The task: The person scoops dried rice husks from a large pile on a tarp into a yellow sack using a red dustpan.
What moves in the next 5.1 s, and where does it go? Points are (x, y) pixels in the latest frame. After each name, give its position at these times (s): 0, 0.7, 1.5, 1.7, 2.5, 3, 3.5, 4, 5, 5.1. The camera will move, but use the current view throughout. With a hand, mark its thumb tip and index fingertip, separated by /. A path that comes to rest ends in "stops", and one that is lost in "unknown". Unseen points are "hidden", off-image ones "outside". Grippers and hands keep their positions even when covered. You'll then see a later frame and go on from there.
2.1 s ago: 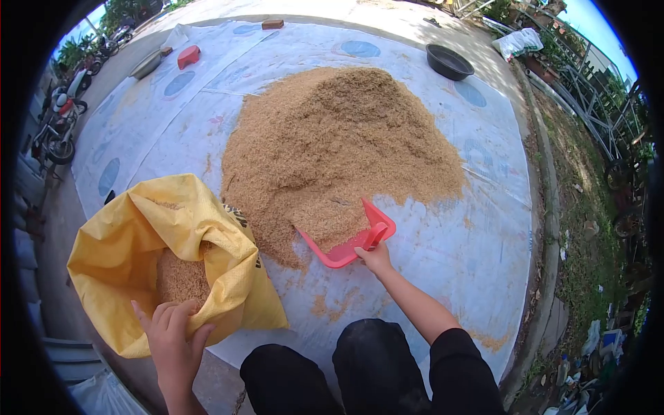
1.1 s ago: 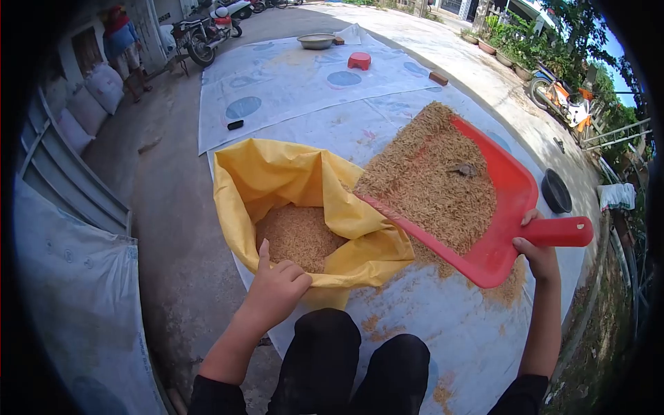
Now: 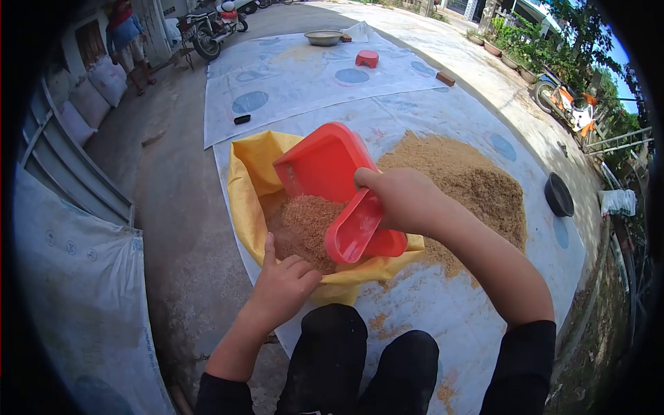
red dustpan: (337, 187) (405, 220) (493, 353) (488, 351) (493, 298) (487, 307) (486, 309) (484, 334) (493, 290) (493, 280)
yellow sack: (278, 213) (333, 237) (401, 262) (402, 260) (406, 249) (404, 244) (405, 249) (391, 245) (375, 249) (368, 248)
left hand: (312, 282)/(315, 277) (337, 280)/(335, 275) (390, 286)/(391, 271) (389, 288)/(388, 279) (396, 275)/(392, 263) (394, 275)/(388, 265) (394, 281)/(391, 270) (366, 294)/(378, 267) (357, 298)/(364, 279) (352, 294)/(358, 285)
right hand: (378, 218)/(369, 189) (432, 260)/(432, 253) (482, 371)/(487, 372) (480, 370)/(485, 370) (489, 308)/(495, 309) (483, 317)/(489, 317) (485, 315)/(491, 315) (473, 350)/(479, 353) (490, 321)/(498, 319) (495, 315)/(503, 311)

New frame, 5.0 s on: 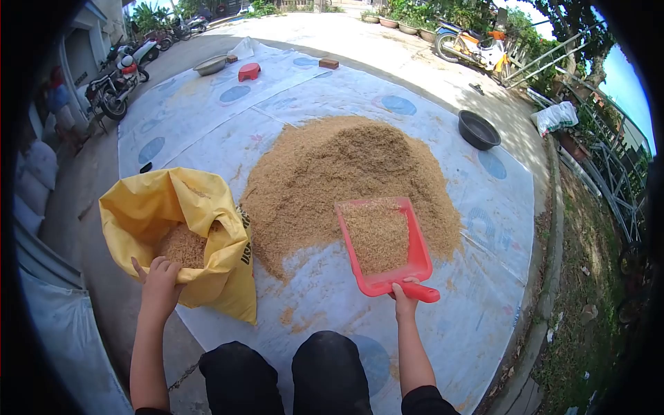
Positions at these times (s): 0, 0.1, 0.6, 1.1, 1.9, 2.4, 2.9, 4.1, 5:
red dustpan: (384, 249) (370, 238) (265, 180) (160, 192) (140, 206) (144, 206) (142, 204) (368, 242) (400, 270)
yellow sack: (182, 239) (177, 240) (156, 236) (119, 243) (121, 243) (125, 240) (131, 241) (161, 236) (165, 235)
left hand: (182, 286)/(178, 267) (178, 283)/(177, 273) (164, 284)/(166, 287) (155, 288)/(157, 288) (161, 282)/(163, 283) (167, 279)/(168, 280) (170, 278)/(171, 280) (233, 270)/(214, 259) (173, 258)/(167, 267)
right hand: (394, 284)/(406, 280) (390, 276)/(402, 270) (325, 201)/(334, 180) (198, 180)/(195, 159) (165, 216)/(156, 195) (174, 228)/(163, 211) (179, 231)/(173, 223) (385, 269)/(397, 260) (404, 297)/(416, 290)

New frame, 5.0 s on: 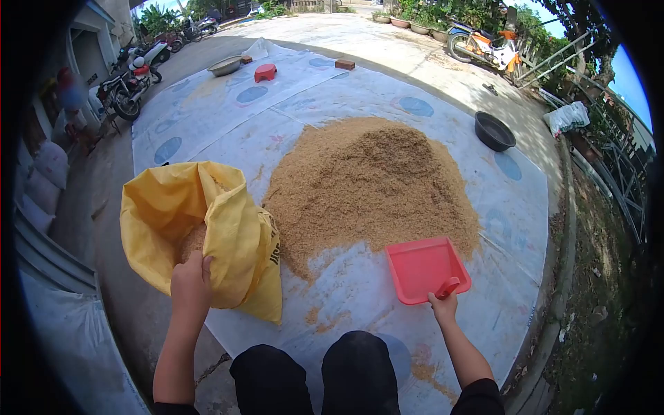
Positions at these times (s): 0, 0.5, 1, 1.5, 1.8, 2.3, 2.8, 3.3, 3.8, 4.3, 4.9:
red dustpan: (426, 270) (394, 286) (377, 248) (380, 261) (377, 252) (376, 248) (387, 274) (397, 243) (397, 233) (349, 185) (221, 148)
yellow sack: (199, 237) (202, 236) (205, 240) (205, 240) (207, 240) (207, 239) (205, 240) (205, 238) (200, 241) (209, 247) (214, 263)
left hand: (209, 260)/(201, 269) (232, 276)/(213, 270) (229, 271)/(217, 266) (228, 270)/(220, 267) (232, 270)/(224, 267) (234, 273)/(226, 267) (222, 281)/(215, 272) (221, 278)/(217, 272) (193, 277)/(191, 277) (175, 238)/(171, 231) (147, 248)/(142, 254)
right hand: (430, 295)/(441, 289) (394, 312)/(404, 307) (375, 259)/(386, 259) (380, 270)/(391, 268) (374, 257)/(387, 254) (374, 251)/(386, 247) (388, 287)/(397, 284) (392, 272)/(401, 273) (399, 266)/(410, 264) (367, 218)/(381, 212) (251, 168)/(263, 144)

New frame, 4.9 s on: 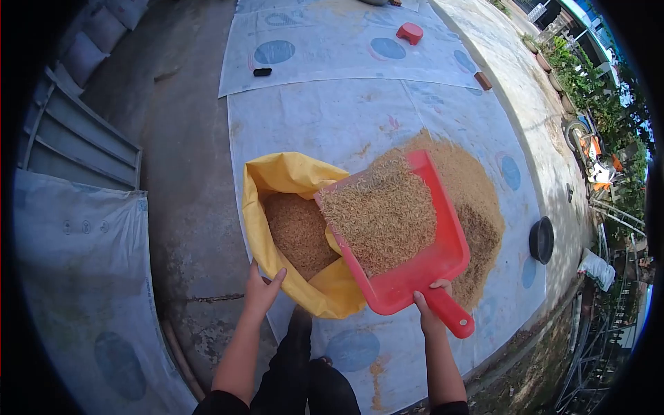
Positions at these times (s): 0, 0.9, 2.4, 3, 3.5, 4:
red dustpan: (396, 233) (318, 246) (339, 212) (466, 282) (495, 352) (460, 342)
yellow sack: (294, 230) (293, 225) (288, 223) (285, 217) stops
left hand: (283, 273)/(261, 256) (260, 287)/(255, 271) (271, 271)/(254, 249) (283, 364)/(268, 358) outside (408, 372)/(398, 365)
right hand: (416, 294)/(433, 286) (360, 284)/(366, 272) (359, 266)/(370, 253) (424, 333)/(433, 327) (445, 369)/(450, 363) (429, 354)/(432, 354)

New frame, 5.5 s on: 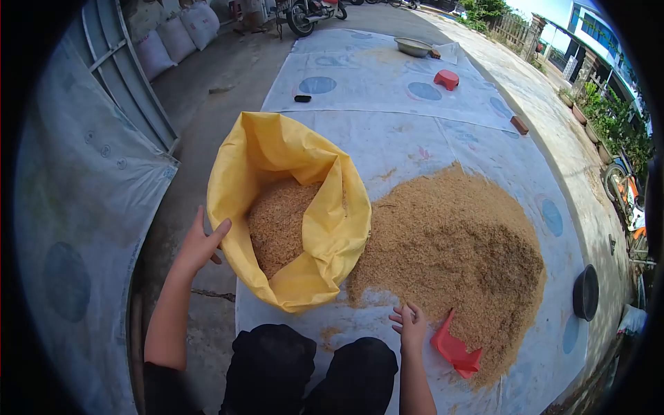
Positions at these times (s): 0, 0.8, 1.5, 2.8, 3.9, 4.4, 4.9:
red dustpan: (454, 350) (454, 350) (454, 350) (454, 350) (454, 350) (454, 350) (476, 370)
yellow sack: (288, 213) (292, 215) (299, 210) (301, 200) (294, 211) (298, 213) (301, 215)
left hand: (231, 222)/(209, 212) (208, 226)/(215, 218) (205, 168)/(192, 135) (214, 192)/(194, 144) (223, 203)/(219, 177) (302, 271)/(306, 254) (302, 279)/(306, 263)
right hand: (404, 307)/(408, 303) (360, 215)/(349, 191) (378, 216)/(366, 197) (346, 176)/(355, 135) (414, 188)/(415, 175) (416, 384)/(433, 393) (443, 367)/(450, 372)

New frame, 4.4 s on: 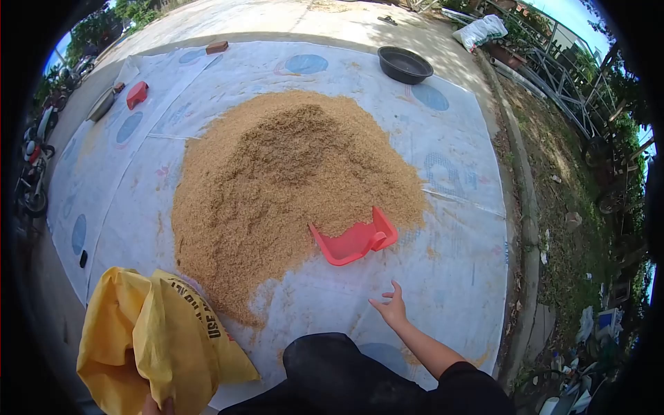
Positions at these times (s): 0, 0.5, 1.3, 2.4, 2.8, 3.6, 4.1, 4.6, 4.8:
red dustpan: (353, 240) (370, 253) (358, 255) (66, 351) hidden hidden hidden (108, 295) (336, 252)
yellow sack: (156, 342) (164, 347) (152, 353) (121, 393) outside (117, 406) (116, 393) (140, 375) (156, 358)
left hand: (169, 401)/(157, 389) (171, 410)/(160, 398) outside/(136, 414) outside unknown
right hand: (370, 302)/(393, 283) (365, 264)/(377, 258) (380, 285)/(390, 275) (92, 269)/(79, 245) (80, 337)/(68, 321) (92, 362)/(80, 363) (87, 374)/(76, 370) (217, 271)/(220, 245) (356, 253)/(367, 240)

